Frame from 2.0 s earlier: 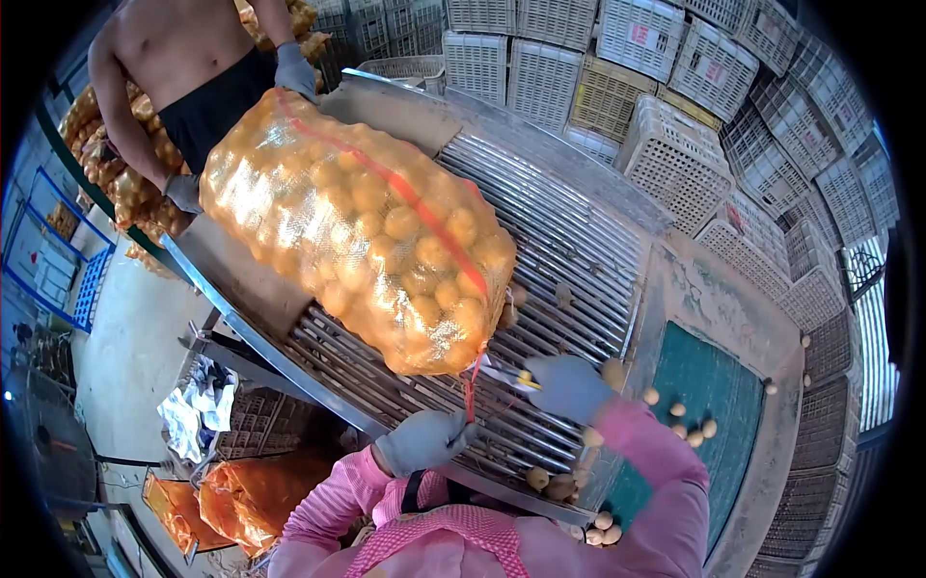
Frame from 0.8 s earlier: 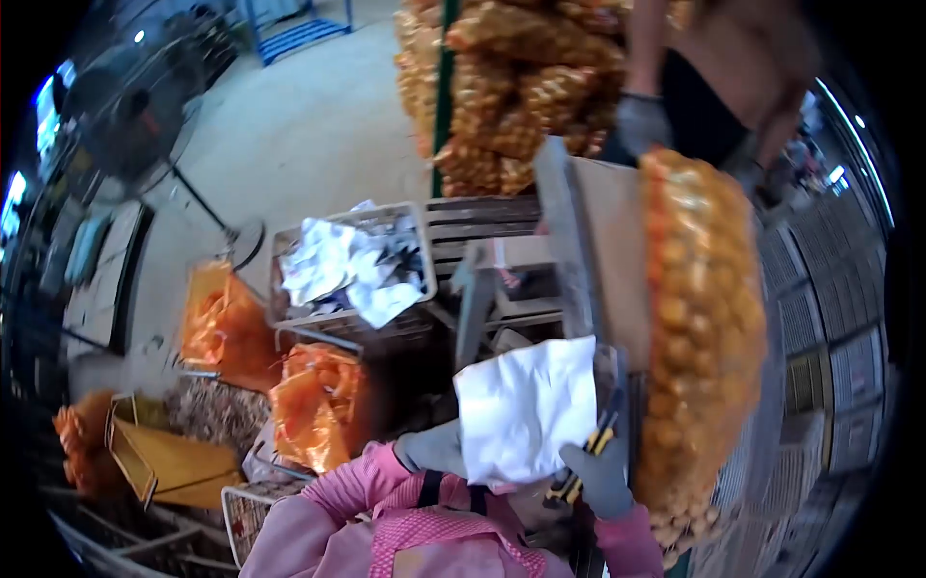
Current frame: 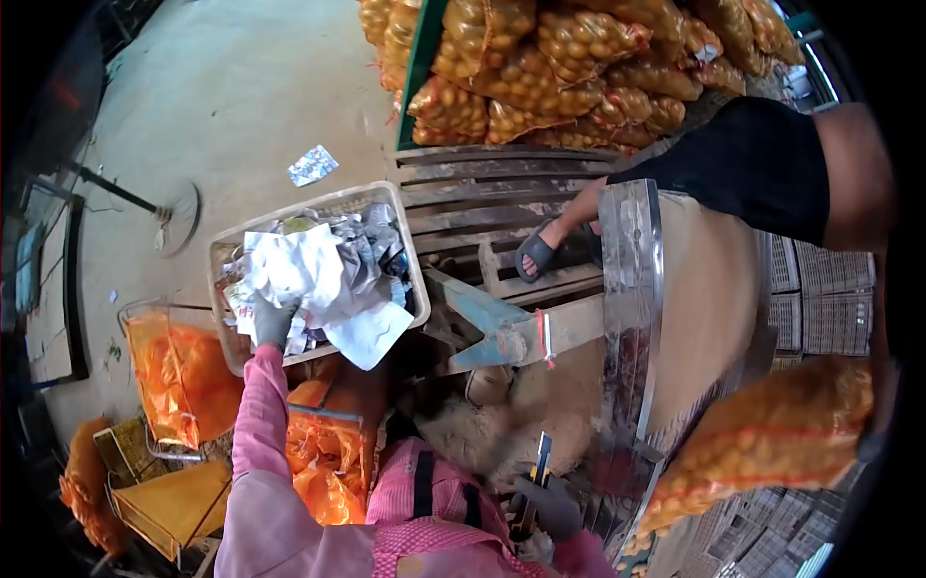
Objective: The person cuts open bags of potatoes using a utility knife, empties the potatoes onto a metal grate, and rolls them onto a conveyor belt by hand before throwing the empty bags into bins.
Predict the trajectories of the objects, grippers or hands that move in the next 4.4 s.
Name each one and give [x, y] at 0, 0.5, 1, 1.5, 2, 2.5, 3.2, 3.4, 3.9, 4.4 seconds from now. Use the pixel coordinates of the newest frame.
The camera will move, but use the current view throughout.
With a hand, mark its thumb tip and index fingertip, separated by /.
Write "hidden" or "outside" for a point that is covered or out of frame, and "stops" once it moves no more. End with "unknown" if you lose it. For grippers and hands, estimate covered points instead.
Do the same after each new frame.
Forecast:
yellow and black utility knife: [534, 484] [526, 473] [533, 477] [577, 500] [622, 569] outside outside outside outside [723, 557]
orange mesh potato bag: [760, 441] [760, 441] [760, 441] [760, 441] [760, 441] [738, 471] [705, 570] outside outside [738, 556]
white paper sheet: [301, 270] [319, 284] [317, 275] [333, 286] [341, 299] [349, 311] stops
left hand: [292, 301]/[257, 284] [356, 326]/[344, 274] [353, 312]/[344, 276] [435, 357]/[432, 315] [715, 418]/[769, 351] [720, 469]/[722, 464] [660, 565]/[699, 557] [680, 553]/[711, 547] [762, 543]/[781, 545] [766, 533]/[783, 516]
right hand: [519, 484]/[512, 474] [510, 478]/[506, 478] [518, 481]/[509, 481] [553, 519]/[546, 498] [604, 574]/[610, 561] outside outside outside unknown

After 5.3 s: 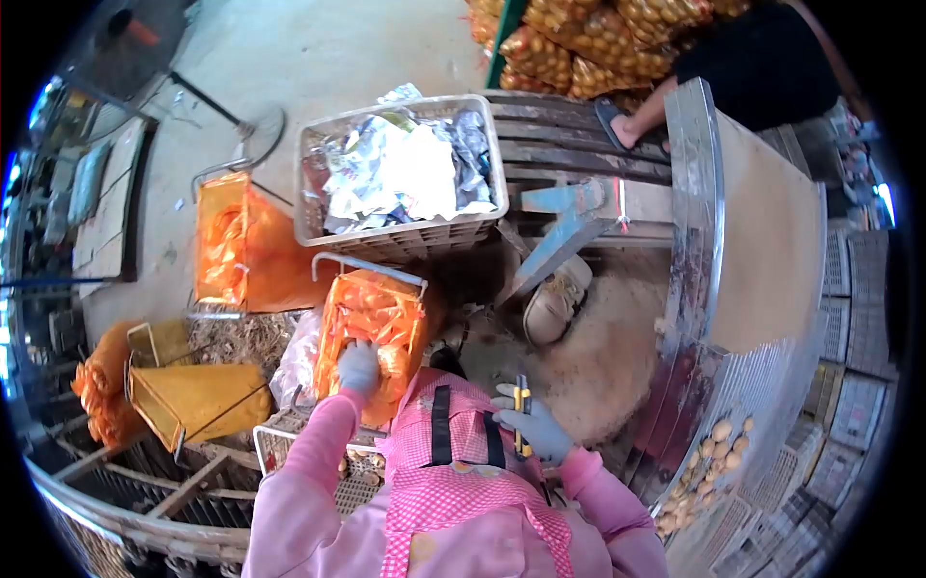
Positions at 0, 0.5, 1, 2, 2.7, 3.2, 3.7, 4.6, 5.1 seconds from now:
yellow and black utility knife: [522, 412] [563, 441] [638, 522] outside outside [657, 562] [694, 489] [714, 514] [703, 469]
orange mesh potato bag: [373, 329] [360, 324] [423, 346] stops
bunch of plant stems: hidden hidden [715, 481] [678, 468] [635, 518] [703, 506] [579, 409] hidden hidden
left hand: [367, 357]/[366, 350] [380, 330]/[376, 333] [607, 410]/[626, 399] [678, 475]/[677, 466] [645, 524]/[647, 520] [712, 511]/[709, 506] [577, 414]/[577, 410] [634, 388]/[649, 382] [697, 479]/[706, 486]
right hand: [503, 415]/[500, 390] [547, 441]/[550, 420] [615, 529]/[621, 512] outside/[632, 577] outside/[616, 577] [650, 557]/[655, 554] [681, 496]/[681, 493] [701, 518]/[701, 509] [698, 474]/[692, 462]

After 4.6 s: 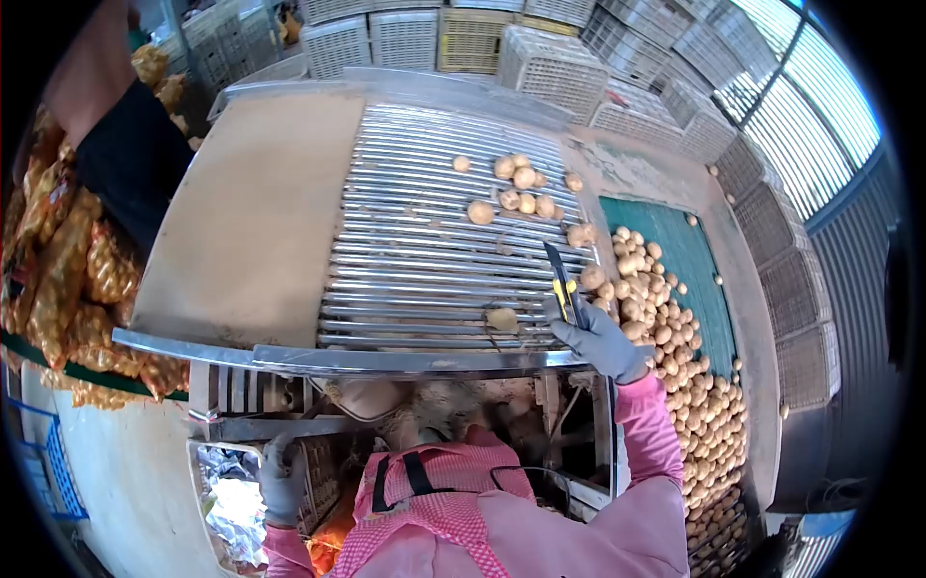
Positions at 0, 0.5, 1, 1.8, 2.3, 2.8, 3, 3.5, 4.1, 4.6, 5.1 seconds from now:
yellow and black utility knife: [563, 289] [508, 279] [582, 210] [583, 183] [555, 205] [500, 190] [513, 193] [547, 204] [602, 227] [554, 195] [570, 204]
orange mesh potato bag: hidden hidden hidden hidden hidden hidden hidden [349, 163] [349, 163] [349, 163] [364, 187]
left hand: [296, 458]/[289, 441] [455, 359]/[470, 343] [460, 323]/[471, 309] [452, 329]/[460, 313] [454, 331]/[461, 310] [457, 331]/[462, 310] [458, 334]/[463, 310] [458, 335]/[463, 311] [455, 316]/[458, 305] [557, 239]/[526, 232] [524, 224]/[520, 223]
right hand: [555, 328]/[547, 316] [504, 297]/[492, 300] [576, 229]/[570, 222] [575, 201]/[574, 196] [570, 204]/[567, 200] [520, 192]/[519, 192] [588, 217]/[585, 213] [556, 219]/[553, 214] [594, 241]/[590, 244] [548, 200]/[547, 204] [575, 216]/[573, 222]

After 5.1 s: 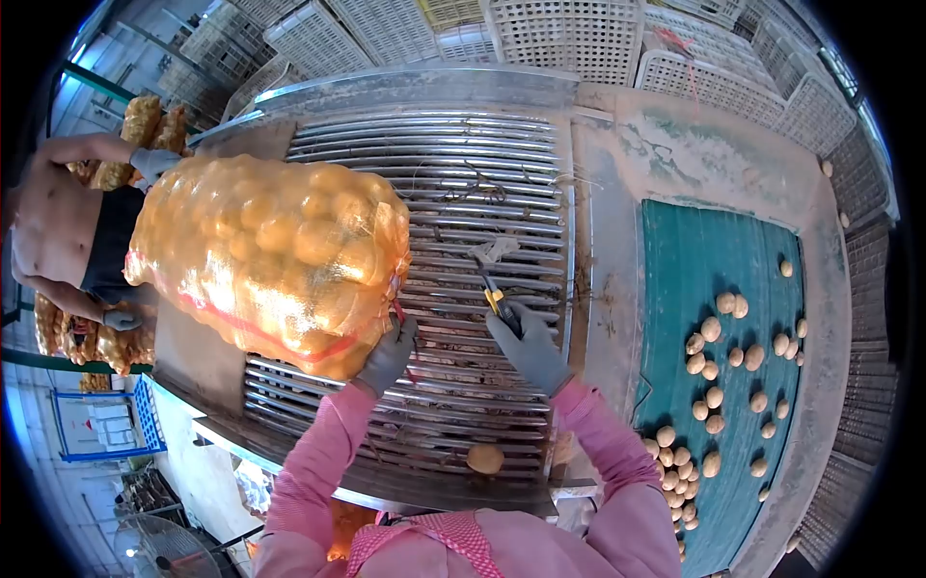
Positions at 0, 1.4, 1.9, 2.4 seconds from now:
yellow and black utility knife: [495, 296] [422, 299] [442, 286] [446, 285]
orange mesh potato bag: [272, 260] [283, 264] [292, 259] [296, 258]
left hand: [414, 325]/[410, 322] [427, 336]/[419, 340] [431, 332]/[428, 332] [430, 334]/[428, 327]
right hand: [488, 326]/[495, 327] [434, 309]/[454, 306] [440, 294]/[469, 290] [443, 294]/[464, 288]

